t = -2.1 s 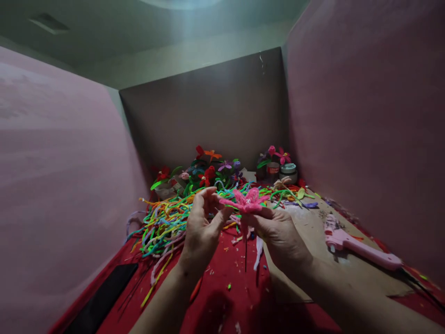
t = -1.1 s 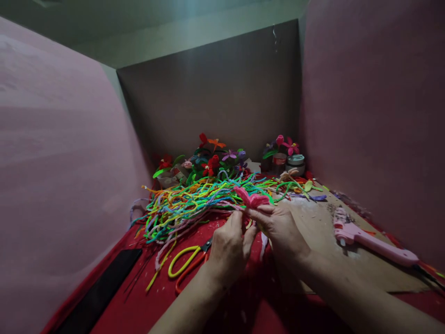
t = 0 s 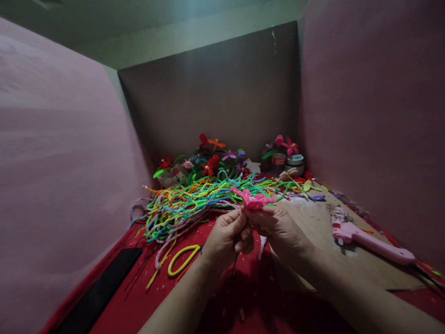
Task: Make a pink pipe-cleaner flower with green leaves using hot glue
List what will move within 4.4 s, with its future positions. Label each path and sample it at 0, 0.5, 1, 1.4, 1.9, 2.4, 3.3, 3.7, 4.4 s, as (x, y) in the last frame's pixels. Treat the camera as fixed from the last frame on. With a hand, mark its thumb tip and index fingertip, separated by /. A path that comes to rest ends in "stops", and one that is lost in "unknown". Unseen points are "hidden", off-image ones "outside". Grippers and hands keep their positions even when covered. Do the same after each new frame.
pink pipe-cleaner flower with wire stem: (252, 201) (253, 204) (254, 201) (253, 201) (258, 202) (256, 206) (263, 211) (256, 211) (257, 214)
left hand: (246, 215)/(250, 229) (248, 220)/(250, 231) (254, 226)/(254, 229) (252, 218)/(247, 231) (255, 221)/(260, 230) (248, 227)/(252, 225) (251, 223)/(252, 233) (249, 225)/(253, 234) (247, 225)/(250, 225)
right hand: (249, 213)/(250, 223) (249, 214)/(248, 217) (252, 211)/(248, 217) (248, 216)/(247, 219) (256, 215)/(254, 217) (254, 218)/(256, 222) (251, 221)/(252, 223) (250, 226)/(251, 233) (252, 227)/(254, 240)

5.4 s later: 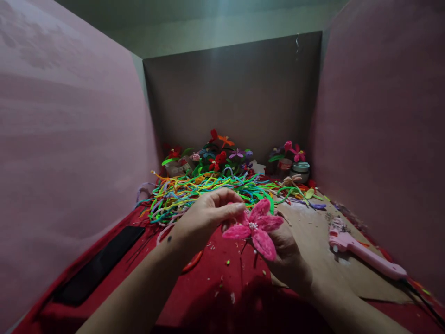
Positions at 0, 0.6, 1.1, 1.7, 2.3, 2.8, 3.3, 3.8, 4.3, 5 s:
pink pipe-cleaner flower with wire stem: (253, 227) (260, 220) (247, 237) (248, 242) (250, 226) (248, 223) (252, 233) (258, 198) (252, 197) (256, 197)
left hand: (244, 203)/(244, 206) (258, 236)/(262, 233) (243, 206)/(248, 210) (261, 213)/(256, 214) (257, 247)/(250, 200) (266, 251)/(255, 198) (261, 250)/(265, 216) (255, 220)/(249, 205) (245, 211)/(246, 222) (253, 212)/(254, 219)
right hand: (250, 237)/(240, 233) (248, 233)/(241, 235) (245, 244)/(236, 245) (239, 252)/(229, 235) (248, 244)/(239, 236) (250, 249)/(236, 236) (244, 244)/(235, 236) (251, 202)/(255, 220) (244, 209)/(242, 207) (253, 205)/(252, 210)

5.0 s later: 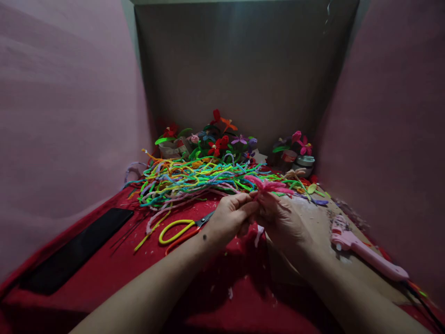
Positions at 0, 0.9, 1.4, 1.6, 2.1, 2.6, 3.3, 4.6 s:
pink pipe-cleaner flower with wire stem: (266, 187) (258, 188) (262, 189) (262, 192) (264, 194) (267, 203) (267, 197) (265, 208)
left hand: (261, 204)/(260, 211) (253, 200)/(251, 210) (255, 209)/(255, 206) (252, 206)/(258, 209) (256, 205)/(262, 213) (233, 184)/(240, 189) (271, 217)/(263, 223) (257, 186)/(253, 195)
right hand: (262, 196)/(259, 201) (257, 197)/(250, 207) (257, 200)/(251, 197) (256, 201)/(252, 203) (255, 202)/(248, 211) (260, 212)/(257, 198) (264, 208)/(256, 207) (262, 220)/(251, 213)

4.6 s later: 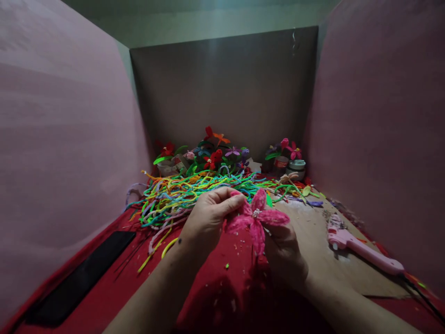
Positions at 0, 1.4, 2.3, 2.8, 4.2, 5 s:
pink pipe-cleaner flower with wire stem: (255, 216) (267, 197) (256, 201) (256, 200) (252, 199) (257, 200)
left hand: (245, 197)/(243, 205) (264, 219)/(259, 205) (255, 209)/(252, 219) (254, 212)/(255, 215) (249, 215)/(249, 216) (254, 221)/(253, 226)
right hand: (255, 228)/(243, 222) (267, 203)/(253, 214) (253, 208)/(253, 215) (255, 208)/(253, 209) (254, 207)/(250, 212) (254, 211)/(256, 218)

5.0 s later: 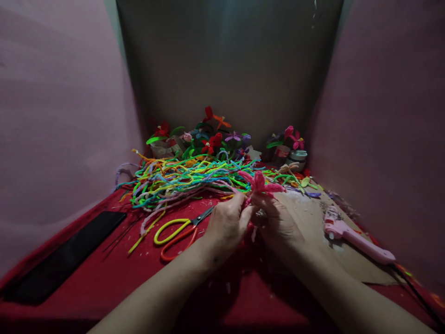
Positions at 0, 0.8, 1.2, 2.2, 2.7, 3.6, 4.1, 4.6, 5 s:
pink pipe-cleaner flower with wire stem: (259, 186) (260, 185) (264, 188) (260, 184) (253, 192) (249, 193) (254, 190) stops
scissors with yellow and orange handles: (183, 232) (183, 232) (183, 232) (183, 232) (183, 232) (183, 232) (191, 227) (180, 232) (202, 215)
small round perforated thread spool: (260, 215) hidden hidden (259, 215) (250, 222) (249, 224) (255, 219) (259, 219) (259, 221)
left hand: (255, 207)/(253, 213) (253, 195)/(259, 199) (253, 207)/(256, 209) (241, 192)/(243, 193) (242, 194)/(246, 194) (238, 195)/(240, 196) (189, 225)/(190, 223) (165, 243)/(175, 232) (183, 227)/(199, 208)
right hand: (256, 197)/(257, 205) (255, 194)/(248, 200) (257, 194)/(251, 197) (261, 193)/(253, 199) (253, 200)/(248, 205) (249, 203)/(247, 205) (257, 198)/(252, 203) (257, 198)/(256, 203) (256, 199)/(254, 206)

